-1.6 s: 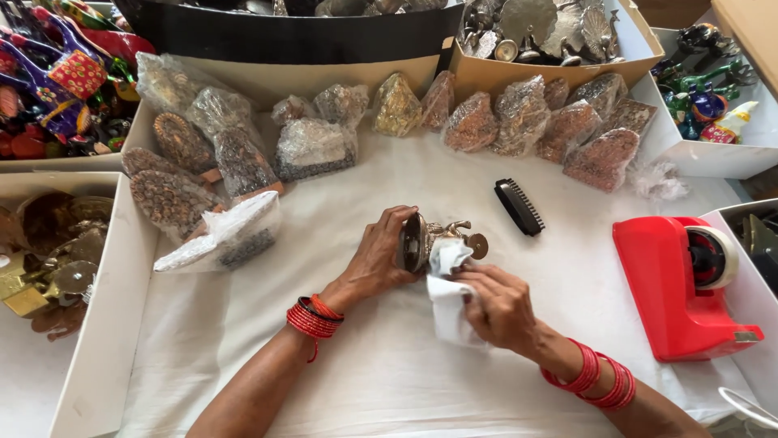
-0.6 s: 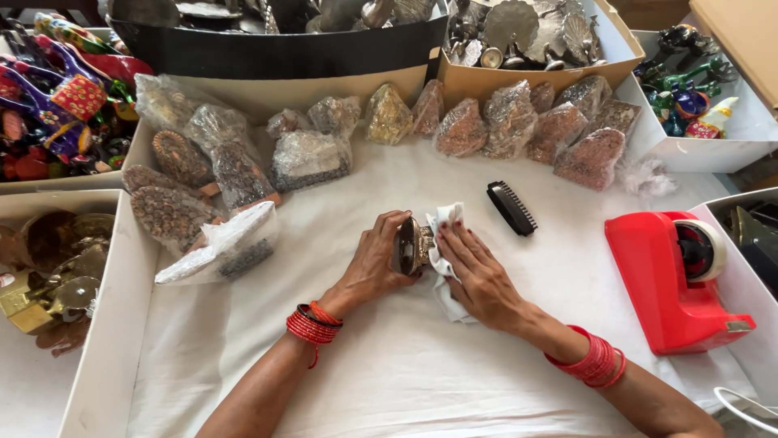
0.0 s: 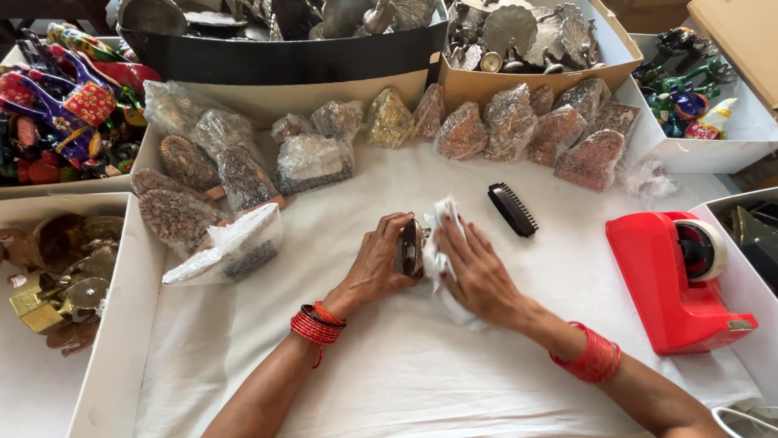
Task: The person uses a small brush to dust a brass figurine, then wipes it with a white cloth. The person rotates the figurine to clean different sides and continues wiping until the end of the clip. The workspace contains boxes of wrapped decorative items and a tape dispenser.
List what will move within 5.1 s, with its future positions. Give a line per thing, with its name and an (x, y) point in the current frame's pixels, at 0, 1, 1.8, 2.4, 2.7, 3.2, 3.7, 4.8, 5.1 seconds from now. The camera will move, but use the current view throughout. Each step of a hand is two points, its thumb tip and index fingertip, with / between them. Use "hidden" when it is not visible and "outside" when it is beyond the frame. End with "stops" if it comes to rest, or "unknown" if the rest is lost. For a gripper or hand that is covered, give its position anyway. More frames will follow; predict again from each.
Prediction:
brass figurine: (418, 247) (419, 251) (437, 255) stops
white cloth: (445, 262) (455, 259) (385, 236) (439, 229) (443, 194) (449, 224) (444, 228) (417, 201) (423, 210)
left hand: (419, 286)/(411, 216) (428, 277)/(429, 247) (445, 101)/(434, 90) (449, 174)/(435, 142) (409, 79)/(404, 76) (451, 286)/(395, 281) (399, 247)/(395, 233) (357, 173)/(357, 141) (367, 183)/(353, 165)
right hand: (441, 271)/(441, 231) (451, 276)/(461, 202) (498, 196)/(494, 164) (480, 181)/(476, 163) (489, 184)/(473, 186) (500, 176)/(482, 178) (516, 175)/(494, 177) (496, 199)/(502, 175) (513, 204)/(524, 194)

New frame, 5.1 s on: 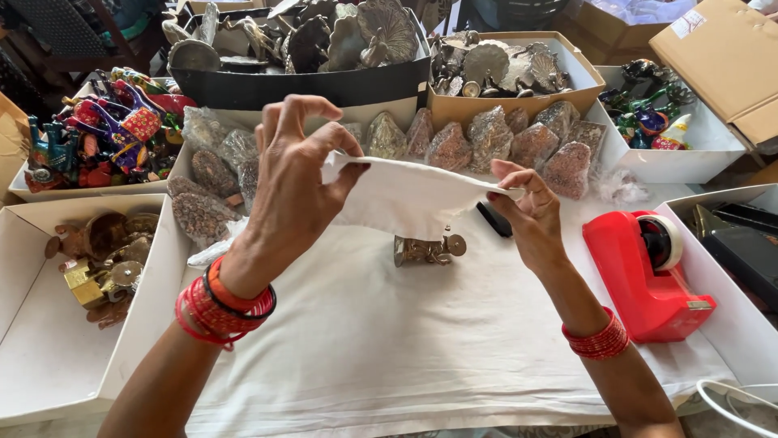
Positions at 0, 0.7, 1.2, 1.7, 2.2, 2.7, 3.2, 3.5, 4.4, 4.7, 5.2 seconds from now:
brass figurine: (427, 249) (427, 249) (427, 249) (427, 249) (427, 249) (427, 249) (428, 245) (409, 246) hidden hidden hidden
white cloth: (411, 195) (455, 292) (455, 345) (432, 316) (440, 356) (432, 344) (470, 278) (439, 236) (433, 250) (432, 257) (446, 256)
left hand: (361, 163)/(349, 147) (389, 253)/(391, 257) (410, 298)/(439, 271) (379, 260)/(386, 255) (400, 332)/(400, 297) (420, 312)/(413, 292) (412, 237)/(414, 227) (397, 237)/(395, 215) (410, 282)/(413, 250) (411, 293)/(415, 256) (412, 253)/(407, 259)
right hand: (492, 197)/(502, 188) (516, 265)/(509, 258) (523, 293)/(512, 277) (506, 277)/(498, 261) (490, 323)/(472, 291) (450, 331)/(442, 279) (476, 278)/(476, 247) (444, 267)/(456, 218) (434, 269)/(418, 231) (427, 287)/(420, 243) (434, 282)/(435, 237)

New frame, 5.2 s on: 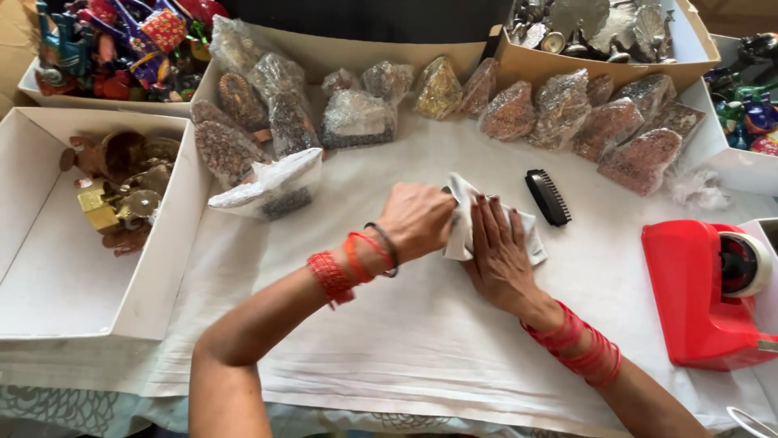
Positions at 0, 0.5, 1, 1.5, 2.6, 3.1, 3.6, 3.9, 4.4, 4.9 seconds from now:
white cloth: (484, 225) (473, 230) (485, 234) (489, 241) stops
left hand: (447, 216)/(440, 222) (526, 252)/(532, 225) (504, 264)/(517, 234) (504, 269)/(515, 239) (508, 266)/(519, 235) (506, 266)/(518, 233) (503, 264)/(520, 228) stops
right hand: (464, 250)/(476, 202) (464, 274)/(466, 250) (365, 390)/(333, 360) outside/(292, 412) outside outside outside outside outside/(259, 400) outside

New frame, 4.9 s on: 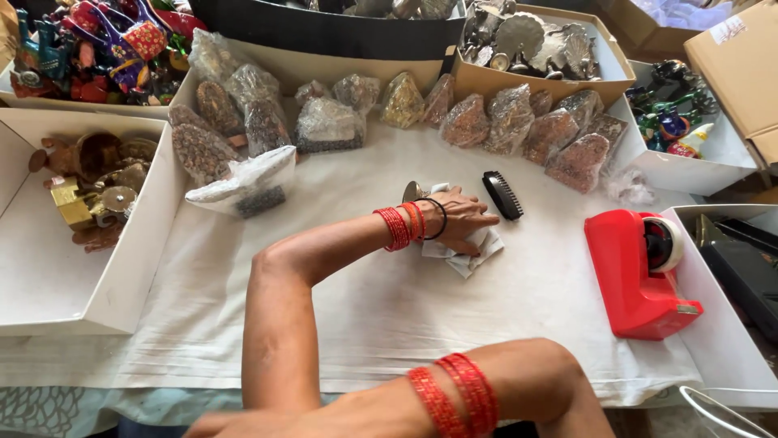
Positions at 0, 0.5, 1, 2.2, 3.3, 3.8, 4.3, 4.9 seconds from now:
brass figurine: (416, 193) (416, 193) (416, 193) (430, 215) (418, 220) (439, 218) (420, 223) (429, 217)
white cloth: (463, 240) (460, 240) (460, 237) (463, 223) (452, 217) (453, 227) (451, 210) (461, 221)
left hand: (475, 257)/(492, 222) (475, 260)/(489, 226) (475, 255)/(493, 222) (439, 238)/(412, 177) (432, 240)/(425, 187) (425, 242)/(425, 179) (432, 243)/(427, 193) (431, 240)/(423, 182)
right hand: outside (195, 433)/(170, 417) (191, 286)/(194, 240) (455, 189)/(451, 172) (417, 221)/(434, 176) (430, 251)/(443, 206) (430, 231)/(445, 188) (444, 191)/(450, 167)

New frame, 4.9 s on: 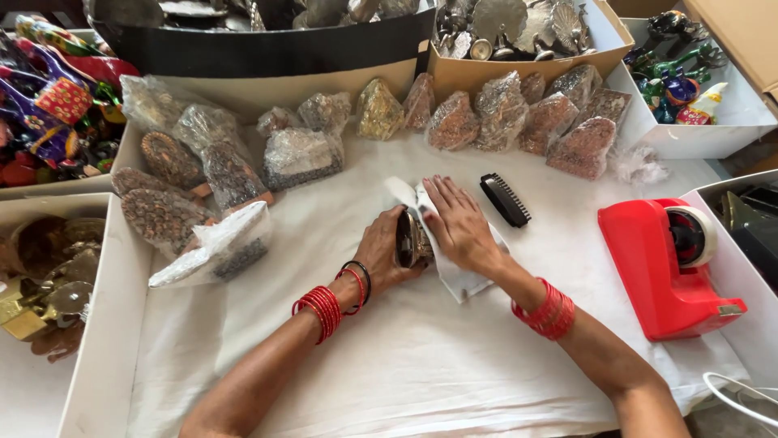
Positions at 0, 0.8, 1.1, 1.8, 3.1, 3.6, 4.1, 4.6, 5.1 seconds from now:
white cloth: (450, 243) (448, 241) (437, 233) (434, 235) (458, 264) (458, 256) (460, 263) (462, 262) (459, 269)
right hand: (427, 216)/(429, 183) (423, 259)/(438, 210) (415, 257)/(424, 208) (403, 273)/(416, 212) (405, 248)/(416, 207) (406, 288)/(427, 218) (404, 326)/(428, 247) (407, 246)/(425, 234) (407, 277)/(430, 207)

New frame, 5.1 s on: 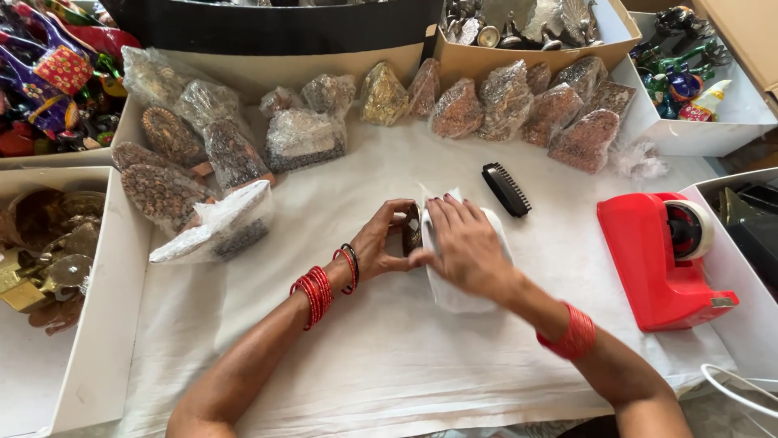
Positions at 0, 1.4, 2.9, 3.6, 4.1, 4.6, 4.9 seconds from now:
white cloth: (462, 255) (460, 255) (430, 249) (441, 262) (450, 246) (430, 243) (437, 237)
left hand: (419, 267)/(413, 202) (417, 264)/(422, 210) (428, 277)/(415, 208) (430, 270)/(401, 188) (426, 273)/(407, 195) (428, 269)/(400, 183) (426, 271)/(404, 185)
right hand: (411, 261)/(435, 193) (464, 212)/(459, 203) (417, 274)/(426, 197) (410, 242)/(415, 186) (422, 322)/(436, 243) (417, 264)/(422, 205) (424, 278)/(432, 206)

